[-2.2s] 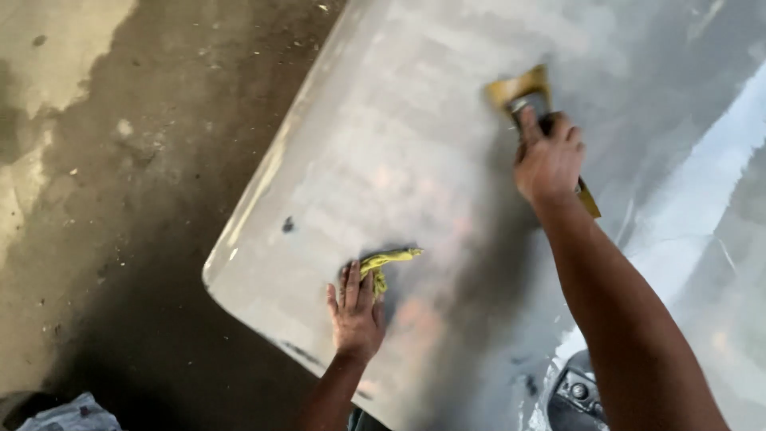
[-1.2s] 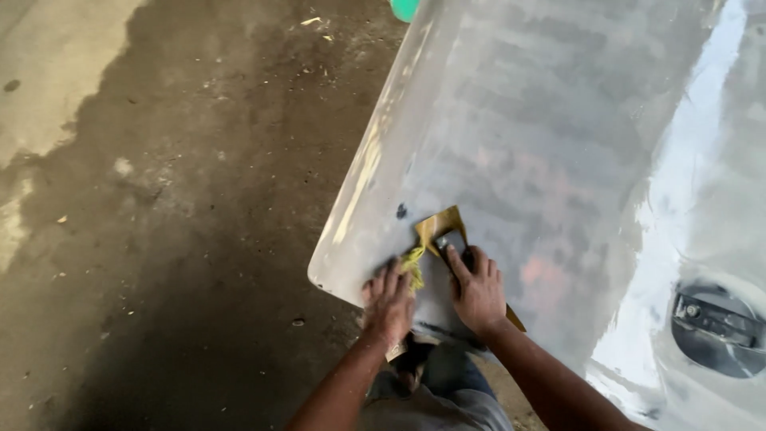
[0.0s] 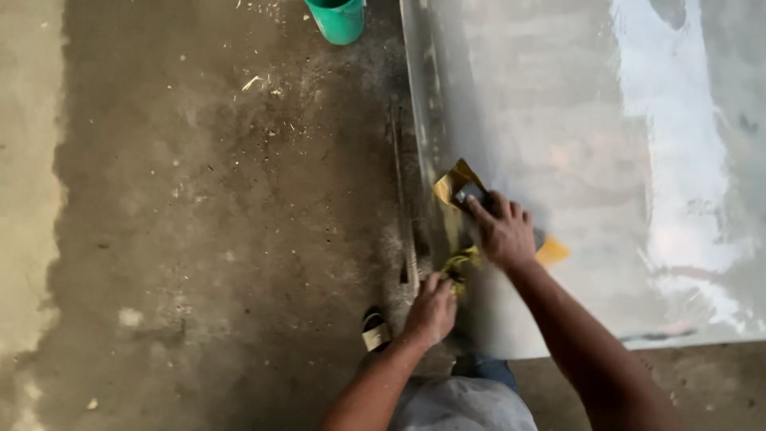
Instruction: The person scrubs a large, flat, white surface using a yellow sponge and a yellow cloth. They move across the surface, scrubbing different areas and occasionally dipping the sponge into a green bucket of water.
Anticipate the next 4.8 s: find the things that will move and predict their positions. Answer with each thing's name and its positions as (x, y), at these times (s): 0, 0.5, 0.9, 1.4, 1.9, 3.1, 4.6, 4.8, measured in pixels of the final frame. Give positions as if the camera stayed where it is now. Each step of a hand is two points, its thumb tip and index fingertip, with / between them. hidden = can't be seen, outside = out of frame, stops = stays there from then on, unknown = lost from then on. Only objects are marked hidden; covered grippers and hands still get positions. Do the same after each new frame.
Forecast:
sanding block with yellow sandpaper: (491, 213) (488, 266) (474, 127) (469, 108) (473, 187) (472, 59) (461, 79) (463, 120)
yellow cloth: (458, 266) (450, 273) (458, 186) (449, 199) (424, 134) (422, 143) (423, 153) (419, 127)
left hand: (454, 298)/(448, 281) (449, 293)/(447, 272) (453, 206)/(454, 184) (429, 205)/(440, 190) (421, 144)/(419, 129) (421, 154)/(416, 141) (421, 166)/(420, 152) (416, 142)/(413, 126)
right hand: (475, 227)/(471, 196) (480, 281)/(462, 250) (462, 141)/(449, 110) (450, 129)/(448, 89) (458, 209)/(453, 170) (466, 75)/(451, 44) (448, 92)/(440, 67) (453, 137)/(450, 104)

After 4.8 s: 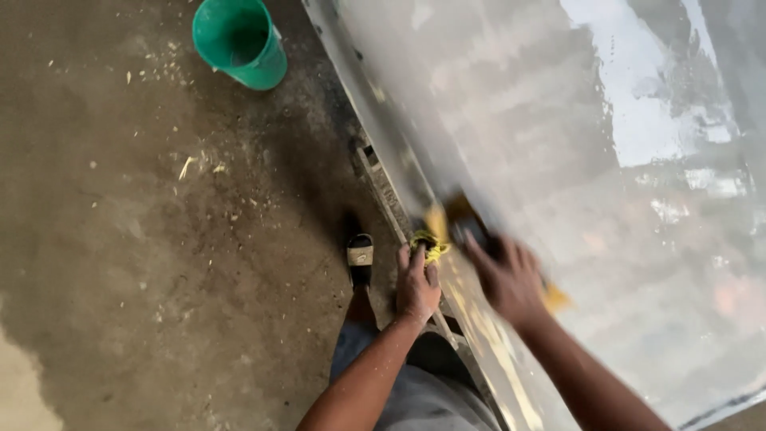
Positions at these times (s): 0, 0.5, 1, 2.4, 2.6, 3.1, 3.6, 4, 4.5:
sanding block with yellow sandpaper: (487, 250) (427, 117) (462, 214) outside (390, 58) outside (384, 48) outside (416, 137)
yellow cloth: (427, 245) (404, 191) (378, 127) (373, 116) (350, 83) (331, 37) outside outside (320, 25)
left hand: (431, 266)/(421, 246) (404, 208)/(395, 187) (379, 144)/(371, 128) (370, 134)/(362, 110) (359, 96)/(352, 83) (354, 55)/(340, 43) outside outside (338, 46)/(327, 25)
right hand: (481, 271)/(466, 235) (414, 134)/(399, 101) (451, 232)/(442, 197) (356, 0)/outside (383, 85)/(374, 40) outside (376, 74)/(368, 29) outside (409, 161)/(402, 124)

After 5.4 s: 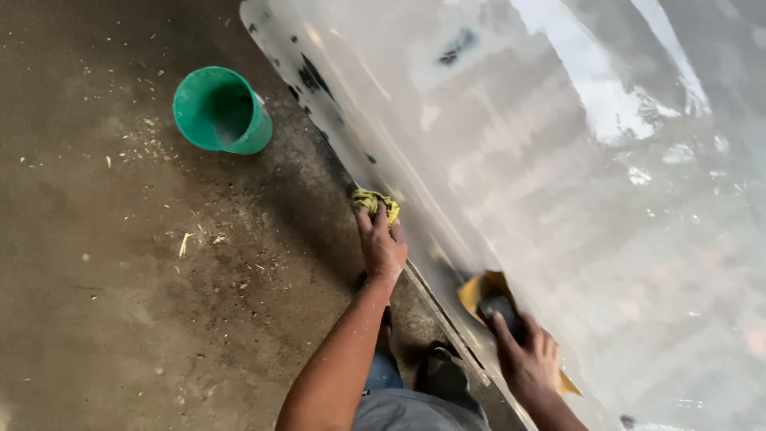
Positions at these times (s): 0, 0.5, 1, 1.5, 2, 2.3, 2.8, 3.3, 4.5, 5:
sanding block with yellow sandpaper: (511, 327) (468, 238) (483, 275) (623, 386) (672, 416) outside outside outside outside (529, 347)
yellow cloth: (376, 205) (402, 242) (411, 256) (428, 201) (583, 390) (510, 268) outside (500, 298) (481, 325) (474, 338)
left hand: (396, 221)/(380, 204) (420, 262)/(407, 242) (432, 275)/(417, 255) (450, 231)/(440, 204) (566, 394)/(577, 391) (522, 295)/(513, 273) outside (500, 332)/(491, 309) (493, 363)/(476, 337) (483, 358)/(472, 334)
right hand: (501, 346)/(493, 314) (456, 253)/(451, 221) (467, 292)/(461, 259) (607, 402)/(626, 376) (647, 427)/(674, 405) outside outside outside outside (526, 364)/(511, 334)

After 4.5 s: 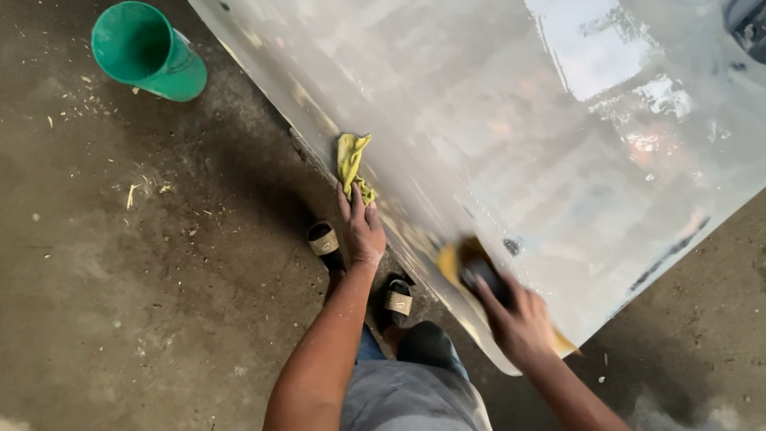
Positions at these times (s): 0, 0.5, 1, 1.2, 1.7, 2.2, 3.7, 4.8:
sanding block with yellow sandpaper: (496, 291) (393, 171) (423, 203) (363, 120) (404, 193) (399, 168) (402, 153) (294, 29)
yellow cloth: (353, 165) (355, 188) (330, 153) (332, 157) (315, 139) (314, 138) (316, 140) (270, 85)
left hand: (370, 203)/(353, 183) (366, 206)/(354, 185) (336, 171)/(320, 156) (341, 176)/(325, 164) (321, 153)/(310, 144) (321, 156)/(310, 145) (325, 157)/(311, 144) (277, 98)/(267, 90)
right hand: (492, 311)/(476, 281) (395, 192)/(373, 158) (415, 225)/(400, 188) (364, 151)/(346, 109) (402, 218)/(383, 183) (394, 186)/(375, 157) (397, 178)/(382, 145) (294, 63)/(275, 15)

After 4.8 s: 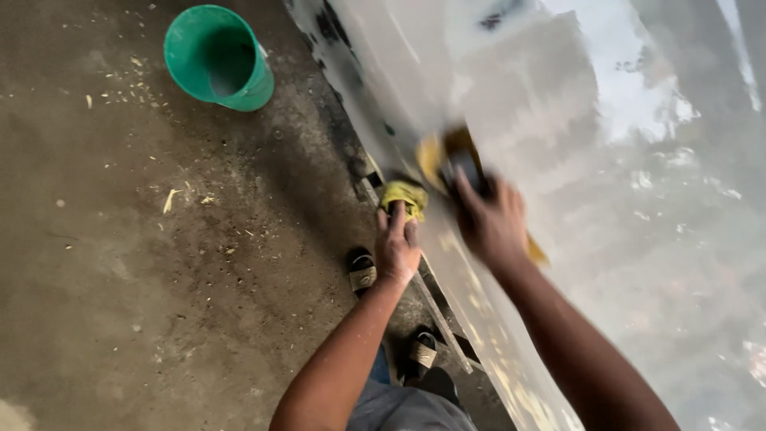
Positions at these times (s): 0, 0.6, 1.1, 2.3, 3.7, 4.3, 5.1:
sanding block with yellow sandpaper: (473, 188) (494, 223) (409, 45) outside (473, 80) outside (576, 173)
yellow cloth: (403, 199) (380, 134) (365, 92) (316, 19) outside outside outside
left hand: (411, 219)/(397, 200) (384, 157)/(376, 138) (377, 111)/(360, 96) (341, 42)/(321, 18) (357, 6)/outside outside outside
right hand: (460, 217)/(457, 171) (484, 248)/(479, 213) (404, 77)/(391, 25) (370, 4)/outside (460, 108)/(458, 62) outside (543, 174)/(585, 162)

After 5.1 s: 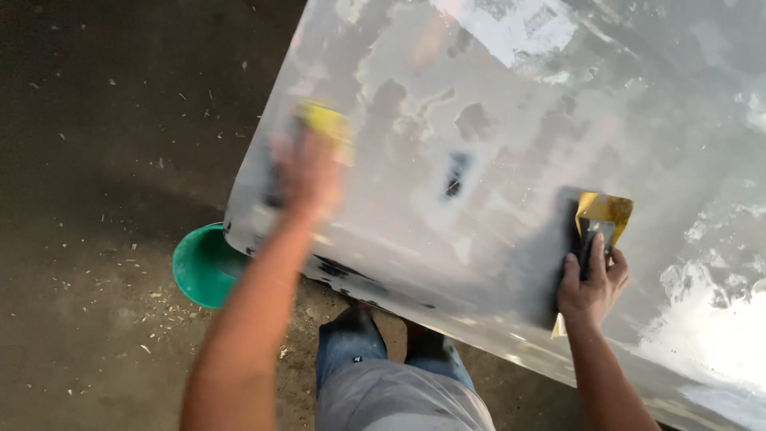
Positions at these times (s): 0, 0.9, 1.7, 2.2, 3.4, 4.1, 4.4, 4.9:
sanding block with yellow sandpaper: (595, 249) (503, 258) (221, 323) (258, 262) (249, 265) (262, 262) (270, 255) (261, 264)
yellow cloth: (324, 127) (446, 269) (82, 368) (175, 273) (215, 268) (216, 259) (216, 256) hidden
left hand: (335, 161)/(322, 127) (453, 288)/(454, 274) (124, 353)/(109, 341) (194, 273)/(184, 267) (219, 269)/(213, 266) (249, 246)/(247, 244) (221, 263)/(220, 261) (230, 263)/(231, 263)
right hand: (568, 260)/(597, 236) (485, 271)/(501, 240) (200, 312)/(211, 297) (239, 251)/(248, 242) (229, 254)/(225, 261) (245, 247)/(249, 254) (255, 240)/(260, 244) (241, 250)/(238, 255)

